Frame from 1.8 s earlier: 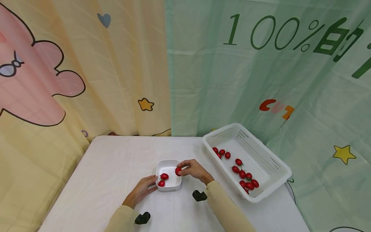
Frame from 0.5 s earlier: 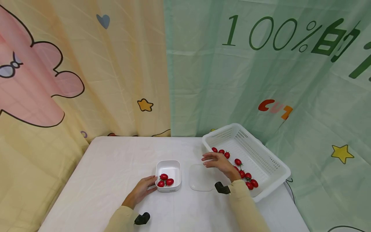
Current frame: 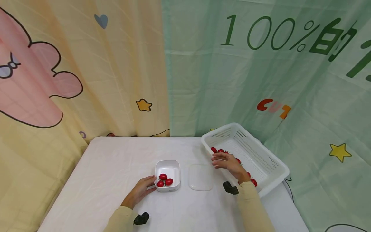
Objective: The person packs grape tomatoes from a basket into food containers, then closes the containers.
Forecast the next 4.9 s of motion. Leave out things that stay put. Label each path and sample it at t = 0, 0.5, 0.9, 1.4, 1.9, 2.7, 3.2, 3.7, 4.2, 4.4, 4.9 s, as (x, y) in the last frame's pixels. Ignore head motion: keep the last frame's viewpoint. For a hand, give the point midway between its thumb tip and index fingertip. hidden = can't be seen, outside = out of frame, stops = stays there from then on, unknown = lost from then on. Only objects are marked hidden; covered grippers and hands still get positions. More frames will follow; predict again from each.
red grape tomato: (241, 183) (241, 183) (241, 183) (241, 183) (241, 183) (241, 183) (239, 182) (238, 180) (236, 176) (235, 174) (233, 172)
right hand: (212, 160) (221, 162) (226, 164) (232, 168) (236, 172) (235, 179) (232, 179) (232, 179) (231, 177) (232, 173) (231, 171)

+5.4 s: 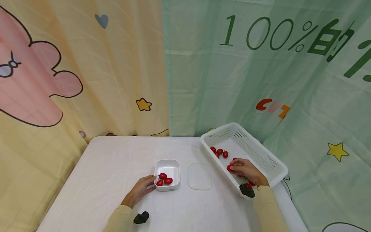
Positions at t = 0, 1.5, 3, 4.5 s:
red grape tomato: (230, 168) (213, 161) (190, 164) (172, 184)
right hand: (229, 167) (212, 160) (187, 163) (179, 169)

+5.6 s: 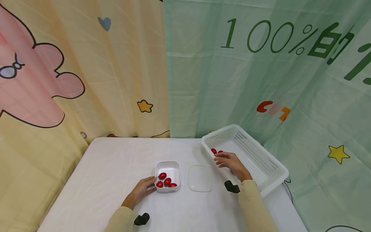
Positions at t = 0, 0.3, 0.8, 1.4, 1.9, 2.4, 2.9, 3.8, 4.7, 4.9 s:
red grape tomato: (247, 189) (247, 189) (247, 189) (247, 189) (247, 189) (247, 189) (242, 186) (238, 181) (231, 171) (230, 169)
right hand: (215, 158) (223, 159) (234, 168) (237, 179) (237, 182) (236, 184) (234, 183) (234, 184) (229, 172) (227, 169)

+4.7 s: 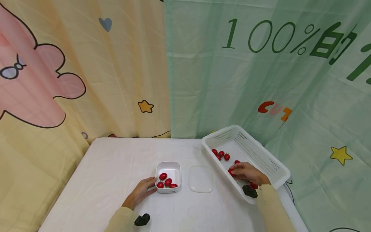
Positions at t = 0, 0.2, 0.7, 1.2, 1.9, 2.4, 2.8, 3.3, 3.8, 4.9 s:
red grape tomato: (232, 171) (231, 170) (227, 164) (217, 161) (202, 161) (189, 165) (182, 167) (176, 178) stops
right hand: (230, 172) (228, 170) (225, 163) (216, 160) (200, 161) (188, 163) (180, 167) (177, 169) (190, 162) (215, 155)

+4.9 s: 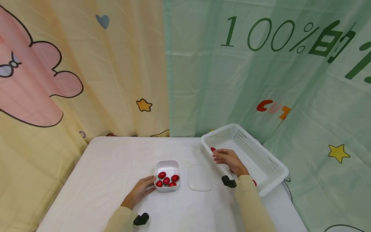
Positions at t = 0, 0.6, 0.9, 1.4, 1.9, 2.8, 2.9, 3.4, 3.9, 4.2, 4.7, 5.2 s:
red grape tomato: (217, 156) (217, 156) (217, 156) (217, 156) (218, 156) (220, 160) (221, 160) (220, 158) (220, 156) (220, 155) (215, 155) (207, 157)
right hand: (214, 154) (218, 153) (219, 151) (217, 151) (215, 154) (217, 160) (217, 160) (218, 159) (219, 158) (218, 156) (214, 155) (206, 157)

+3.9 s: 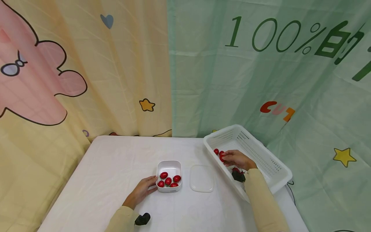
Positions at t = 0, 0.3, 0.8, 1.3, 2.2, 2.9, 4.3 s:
red grape tomato: (223, 157) (222, 156) (218, 156) (210, 158) (191, 162) (181, 166) (170, 168)
right hand: (222, 159) (221, 157) (217, 156) (208, 158) (189, 162) (179, 165) (204, 157)

